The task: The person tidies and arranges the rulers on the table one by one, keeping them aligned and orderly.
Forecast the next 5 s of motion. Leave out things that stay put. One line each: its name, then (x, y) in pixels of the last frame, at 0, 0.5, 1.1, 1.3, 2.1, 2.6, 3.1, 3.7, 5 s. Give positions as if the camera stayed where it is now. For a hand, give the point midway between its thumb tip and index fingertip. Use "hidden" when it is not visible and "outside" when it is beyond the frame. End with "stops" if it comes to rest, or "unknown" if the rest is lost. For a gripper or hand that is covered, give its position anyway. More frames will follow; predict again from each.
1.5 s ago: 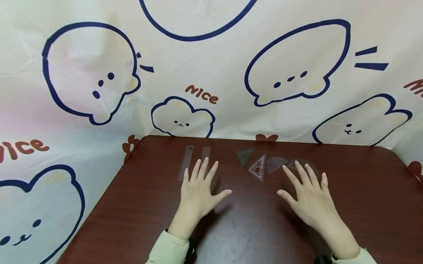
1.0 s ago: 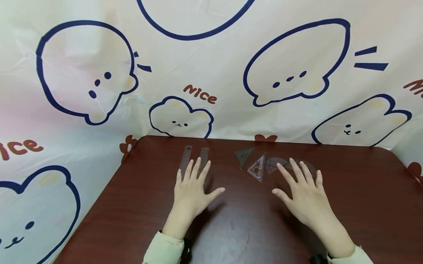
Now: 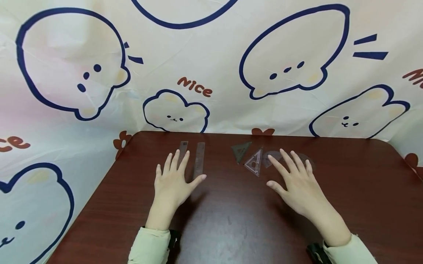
right hand: (263, 169) (245, 161) (228, 157) (223, 158) (204, 153) (193, 152) (190, 150) (186, 145) (177, 143)

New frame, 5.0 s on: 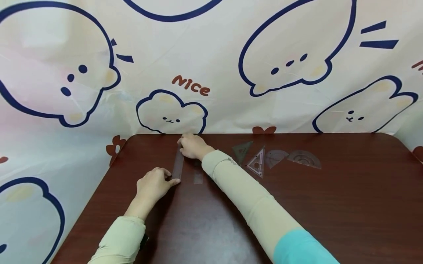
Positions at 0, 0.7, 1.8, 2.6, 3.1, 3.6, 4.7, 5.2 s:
clear straight ruler with a dark square mark: (178, 163) (178, 161) (178, 159) (175, 162) (168, 167) (159, 182) (150, 202) (145, 211)
left hand: (171, 178) (171, 176) (169, 177) (166, 181) (157, 185) (149, 198) (141, 221) (136, 231)
right hand: (174, 145) (179, 144) (176, 141) (175, 144) (171, 148) (164, 160) (154, 180) (148, 187)

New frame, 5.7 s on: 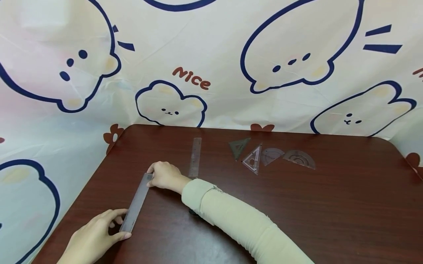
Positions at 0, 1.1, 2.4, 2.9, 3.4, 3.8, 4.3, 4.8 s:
clear straight ruler with a dark square mark: (137, 203) (141, 211) (148, 193) stops
left hand: (127, 223) (127, 222) (142, 206) (161, 194) (172, 183) (179, 176) (184, 172) (187, 168)
right hand: (143, 180) (143, 179) (153, 163) (170, 153) (181, 145) (190, 142) (193, 141) (191, 139)

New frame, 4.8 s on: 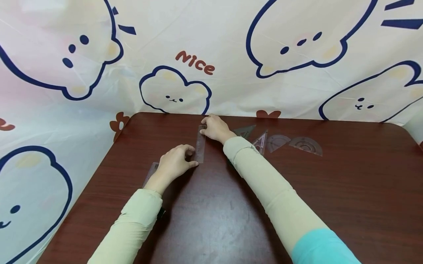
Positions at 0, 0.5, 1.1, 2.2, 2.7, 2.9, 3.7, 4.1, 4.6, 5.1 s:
clear straight ruler with printed pattern: (200, 144) (200, 143) (202, 143) (204, 144) (198, 151) (195, 152) (186, 167) (179, 181) (175, 190) (171, 194)
left hand: (192, 157) (195, 156) (194, 156) (191, 157) (184, 164) (183, 166) (174, 182) (168, 193) (162, 202) (159, 208)
right hand: (196, 127) (196, 128) (197, 126) (199, 125) (193, 131) (191, 133) (185, 144) (182, 152) (176, 161) (170, 166)

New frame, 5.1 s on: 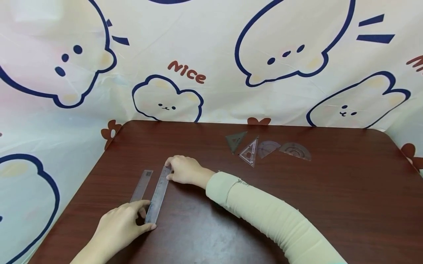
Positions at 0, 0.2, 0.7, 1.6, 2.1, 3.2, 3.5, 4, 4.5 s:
clear straight ruler with printed pattern: (159, 196) (156, 198) (155, 199) (154, 200) (161, 177) stops
left hand: (150, 215) (147, 218) (146, 217) (147, 219) (151, 210) (164, 203) (174, 201) (184, 194) (187, 191)
right hand: (162, 172) (159, 174) (158, 175) (158, 178) (157, 173) (172, 170) (183, 166) (199, 160) (217, 155)

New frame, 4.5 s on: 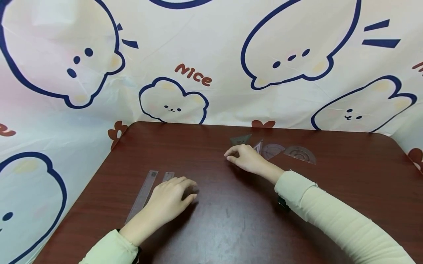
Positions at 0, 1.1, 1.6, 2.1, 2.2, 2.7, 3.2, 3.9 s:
left hand: (192, 192) (209, 174) (212, 163) (221, 156) (223, 154) (228, 148) (231, 143) (231, 144)
right hand: (221, 157) (244, 148) (248, 143) (248, 141) (248, 140) (250, 137) (248, 134) (246, 135)

